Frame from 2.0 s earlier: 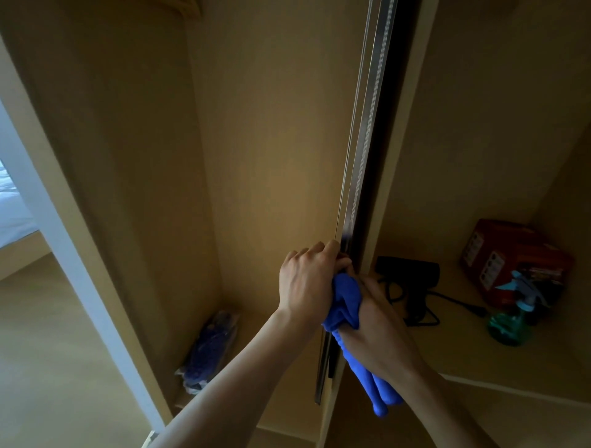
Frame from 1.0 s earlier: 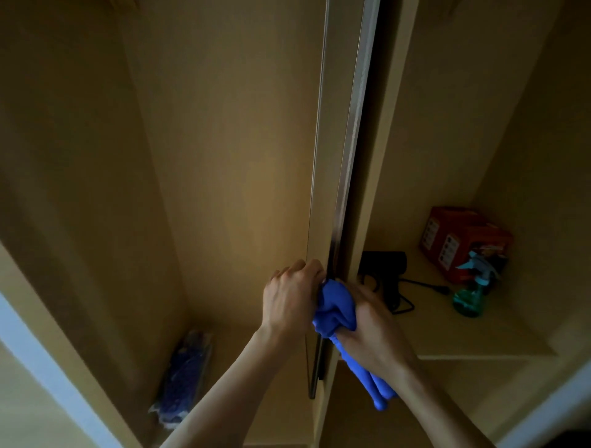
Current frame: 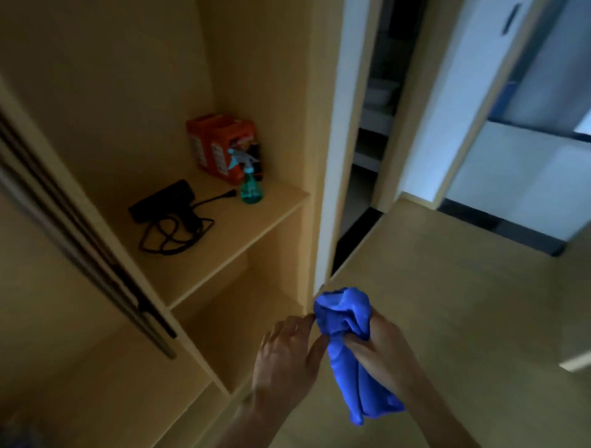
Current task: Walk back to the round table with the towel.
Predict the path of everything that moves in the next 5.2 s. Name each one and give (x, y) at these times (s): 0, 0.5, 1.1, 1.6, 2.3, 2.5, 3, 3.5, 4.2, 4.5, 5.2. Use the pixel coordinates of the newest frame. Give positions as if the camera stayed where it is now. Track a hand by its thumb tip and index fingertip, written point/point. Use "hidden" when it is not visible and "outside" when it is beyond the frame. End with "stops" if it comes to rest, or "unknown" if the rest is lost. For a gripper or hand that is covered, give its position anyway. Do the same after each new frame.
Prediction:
blue towel: (351, 351) (499, 394) outside outside outside hidden hidden hidden hidden hidden hidden
left hand: (328, 333)/(317, 310) (511, 371)/(469, 325) outside outside unknown
right hand: (394, 419)/outside (500, 360)/(490, 353) outside outside outside unknown

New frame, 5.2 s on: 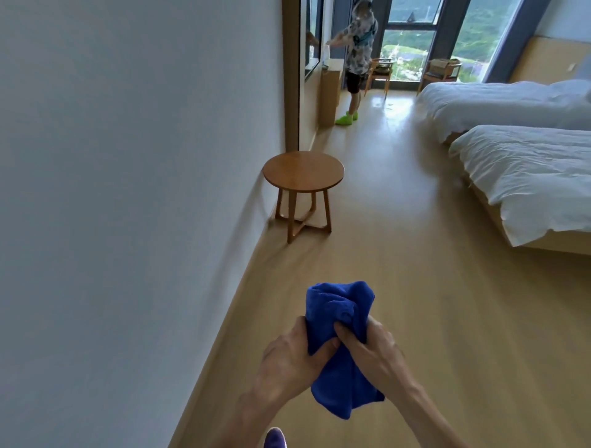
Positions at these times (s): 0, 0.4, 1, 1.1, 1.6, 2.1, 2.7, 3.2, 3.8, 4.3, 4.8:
blue towel: (341, 345) (332, 271) (366, 218) (375, 210) (372, 181) (363, 156) (379, 136) (363, 129) (334, 130) (329, 122) (327, 135)
left hand: (340, 335)/(317, 333) (331, 261)/(319, 263) (365, 212)/(353, 217) (372, 204)/(360, 209) (371, 174)/(360, 181) (363, 149)/(353, 156) (377, 132)/(369, 139) (362, 124)/(355, 132) (331, 127)/(326, 135) (327, 118)/(324, 125) (324, 132)/(319, 138)
right hand: (338, 323)/(337, 324) (332, 250)/(331, 255) (366, 203)/(364, 208) (373, 195)/(371, 200) (370, 169)/(369, 174) (361, 149)/(361, 149) (376, 128)/(375, 132) (360, 124)/(360, 125) (329, 125)/(332, 127) (324, 121)/(326, 122) (321, 133)/(321, 134)

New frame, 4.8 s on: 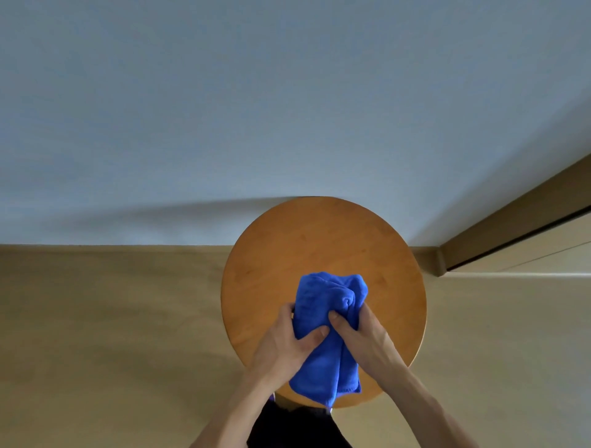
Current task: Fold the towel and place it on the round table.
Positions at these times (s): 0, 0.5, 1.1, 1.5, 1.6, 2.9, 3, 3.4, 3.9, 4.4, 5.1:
blue towel: (328, 336) (318, 320) (321, 316) (322, 316) (323, 315) (317, 316) (317, 315) (320, 313) (318, 306) (320, 309) (318, 301)
left hand: (326, 324)/(305, 308) (316, 313)/(303, 306) (318, 307)/(306, 307) (320, 307)/(306, 303) (320, 306)/(306, 299) (314, 307)/(305, 299) (315, 307)/(307, 297) (319, 299)/(306, 294) (305, 288)/(292, 285) (303, 299)/(290, 271) (310, 302)/(297, 279)
right hand: (331, 312)/(335, 311) (320, 303)/(323, 301) (325, 304)/(334, 301) (323, 300)/(333, 288) (319, 299)/(331, 291) (315, 298)/(323, 301) (315, 297)/(321, 302) (322, 297)/(327, 294) (333, 284)/(352, 265) (342, 286)/(344, 285) (332, 289)/(343, 285)

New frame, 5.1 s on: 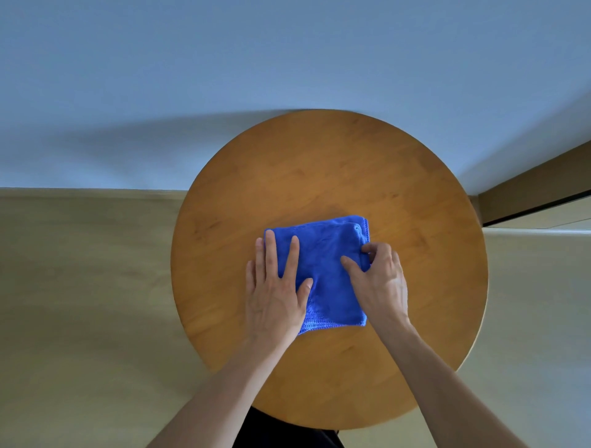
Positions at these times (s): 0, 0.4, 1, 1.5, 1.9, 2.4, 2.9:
blue towel: (320, 274) (325, 273) (330, 272) (323, 265) stops
left hand: (308, 276)/(289, 239) (308, 245)/(297, 217) (300, 238)/(291, 234) (314, 254)/(304, 223) (306, 246)/(300, 217) (315, 266)/(295, 227) (313, 266)/(288, 217)
right hand: (345, 256)/(362, 250) (355, 249)/(364, 254) (341, 226)/(351, 215) (345, 217)/(342, 191) (327, 244)/(323, 215) (339, 248)/(363, 220) (346, 255)/(367, 224)

